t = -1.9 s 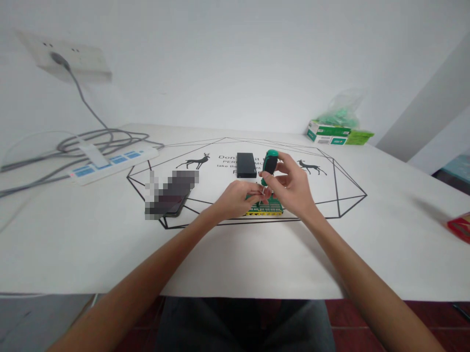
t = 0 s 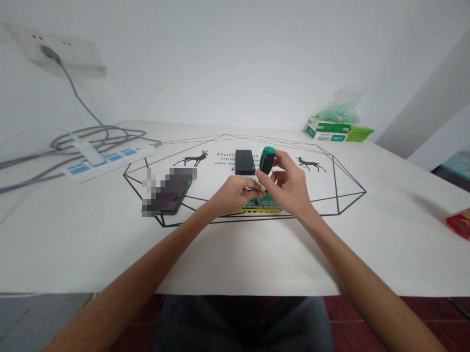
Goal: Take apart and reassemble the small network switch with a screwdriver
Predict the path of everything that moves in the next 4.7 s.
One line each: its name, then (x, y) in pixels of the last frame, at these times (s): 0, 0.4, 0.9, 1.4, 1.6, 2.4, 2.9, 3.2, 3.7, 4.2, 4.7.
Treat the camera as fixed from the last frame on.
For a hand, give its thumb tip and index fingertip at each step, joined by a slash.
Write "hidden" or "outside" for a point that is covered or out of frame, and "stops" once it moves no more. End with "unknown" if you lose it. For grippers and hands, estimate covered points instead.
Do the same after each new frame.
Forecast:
right hand: (259, 174)/(265, 155) (259, 174)/(266, 154) (262, 171)/(269, 154) (265, 170)/(269, 155) (264, 170)/(270, 155) (263, 172)/(264, 145) (262, 175)/(262, 145) (263, 173)/(265, 145) (263, 173)/(263, 141) (260, 174)/(264, 146) (261, 173)/(267, 146)

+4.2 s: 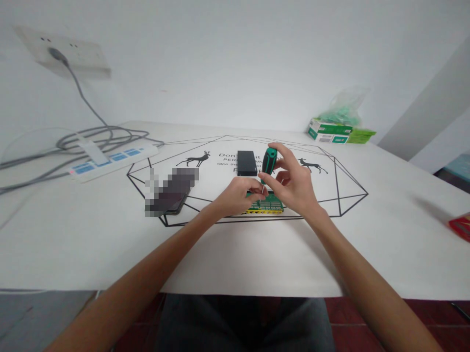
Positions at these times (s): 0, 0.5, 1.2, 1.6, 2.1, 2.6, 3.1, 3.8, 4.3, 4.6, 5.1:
green and black screwdriver: (269, 163) (268, 163) (295, 154) (275, 168) (273, 170) (273, 169) (279, 164) (278, 165) (289, 157) (312, 149) (297, 156)
left hand: (262, 196)/(265, 200) (261, 195)/(264, 201) (255, 177)/(255, 184) (243, 170)/(244, 184) (245, 175)/(244, 183) (245, 174)/(242, 185) (243, 183)/(243, 181) (239, 180)/(241, 179) (250, 183)/(245, 174) (267, 205)/(261, 191) (268, 215)/(266, 197)
right hand: (263, 175)/(267, 146) (264, 173)/(270, 146) (283, 155)/(298, 147) (267, 170)/(276, 164) (265, 172)/(272, 167) (266, 172)/(273, 167) (272, 164)/(281, 162) (269, 166)/(280, 161) (282, 157)/(292, 145) (303, 149)/(324, 126) (288, 156)/(301, 134)

